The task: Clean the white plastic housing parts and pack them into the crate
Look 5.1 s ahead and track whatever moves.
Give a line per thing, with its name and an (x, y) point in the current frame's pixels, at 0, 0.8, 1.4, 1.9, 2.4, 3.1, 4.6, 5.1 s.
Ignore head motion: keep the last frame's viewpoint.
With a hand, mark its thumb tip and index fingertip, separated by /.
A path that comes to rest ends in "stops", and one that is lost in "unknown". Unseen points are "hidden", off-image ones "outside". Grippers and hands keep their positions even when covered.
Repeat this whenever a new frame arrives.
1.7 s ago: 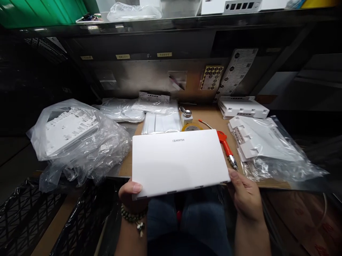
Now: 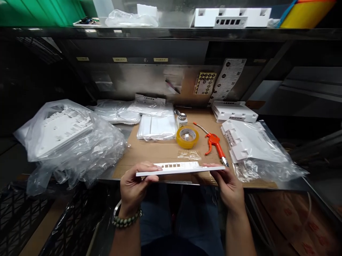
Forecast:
white plastic housing cover: (181, 169) (152, 167) (143, 159) (142, 159) (140, 149) (152, 153) (153, 173) (157, 167)
small white wipe: hidden hidden (188, 121) (182, 115) (136, 168) (151, 177) (188, 134) (173, 135)
left hand: (155, 175)/(155, 172) (127, 162)/(139, 148) (117, 154)/(132, 146) (118, 154)/(132, 146) (127, 148)/(140, 140) (129, 151)/(139, 141) (123, 175)/(123, 168) (147, 168)/(140, 145)
right hand: (211, 173)/(209, 167) (197, 150)/(192, 144) (187, 123)/(189, 119) (183, 115)/(182, 116) (141, 168)/(137, 162) (159, 177)/(156, 173) (190, 139)/(189, 135) (178, 140)/(178, 135)

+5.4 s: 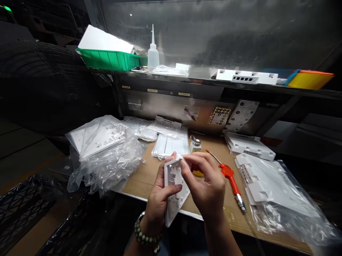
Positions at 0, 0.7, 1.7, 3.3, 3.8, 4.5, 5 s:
white plastic housing cover: (175, 186) (170, 180) (140, 240) hidden hidden (209, 209) (233, 201)
orange air blow gun: (229, 175) (229, 175) (242, 202) outside (237, 172) (232, 177) (232, 177)
small white wipe: (180, 158) (202, 160) hidden hidden hidden hidden hidden
left hand: (181, 183)/(169, 157) (140, 167)/(159, 159) (114, 249)/(128, 249) unknown
right hand: (183, 164)/(182, 160) (203, 160)/(204, 159) (242, 203)/(219, 202) (177, 255)/(181, 242) (232, 173)/(243, 170) (243, 219)/(233, 211) (269, 224)/(258, 215)

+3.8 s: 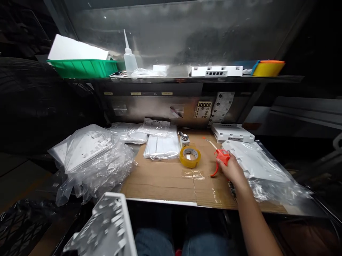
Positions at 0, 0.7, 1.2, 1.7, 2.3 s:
white plastic housing cover: hidden (200, 195) (221, 184) (194, 167) (188, 168)
orange air blow gun: (222, 158) (217, 163) stops
right hand: (218, 160)/(228, 155) (229, 196)/(221, 193) (249, 196)/(242, 191) (206, 184)/(203, 181) (195, 185)/(195, 179)

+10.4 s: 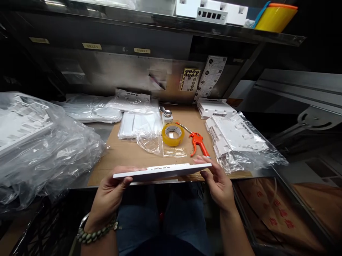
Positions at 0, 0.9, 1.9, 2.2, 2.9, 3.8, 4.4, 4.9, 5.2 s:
white plastic housing cover: (162, 171) (134, 166) (115, 162) (122, 153) (125, 152) (119, 160) (127, 177) (135, 170) (131, 181)
small white wipe: hidden hidden (166, 113) (165, 113) (112, 189) (164, 156) (163, 130) (165, 129) (95, 149)
left hand: (130, 177)/(134, 174) (101, 169)/(116, 154) (85, 169)/(95, 154) (88, 156)/(107, 143) (99, 150)/(117, 137) (76, 169)/(86, 152) (90, 181)/(92, 169) (110, 172)/(116, 154) (122, 168)/(115, 153)
right hand: (202, 173)/(202, 158) (173, 147)/(167, 140) (168, 113)/(167, 113) (167, 112)/(167, 111) (117, 194)/(112, 192) (169, 157)/(166, 154) (169, 131)/(166, 130) (166, 133)/(166, 131) (112, 152)/(103, 148)

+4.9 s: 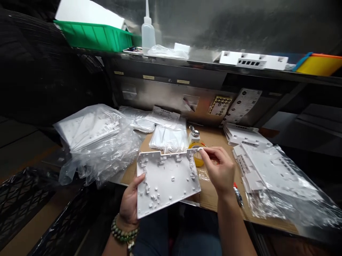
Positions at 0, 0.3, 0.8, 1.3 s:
white plastic housing cover: (168, 180) (165, 189) (171, 180) (164, 178)
orange air blow gun: (236, 188) (236, 188) (236, 188) (215, 157)
small white wipe: (200, 149) (157, 155) (193, 141) hidden
left hand: (149, 176)/(155, 161) (162, 175)/(153, 160) (148, 170)/(156, 160) (126, 169)/(144, 166)
right hand: (201, 153)/(200, 151) (167, 160)/(164, 156) (196, 144)/(196, 142) (210, 154)/(212, 152)

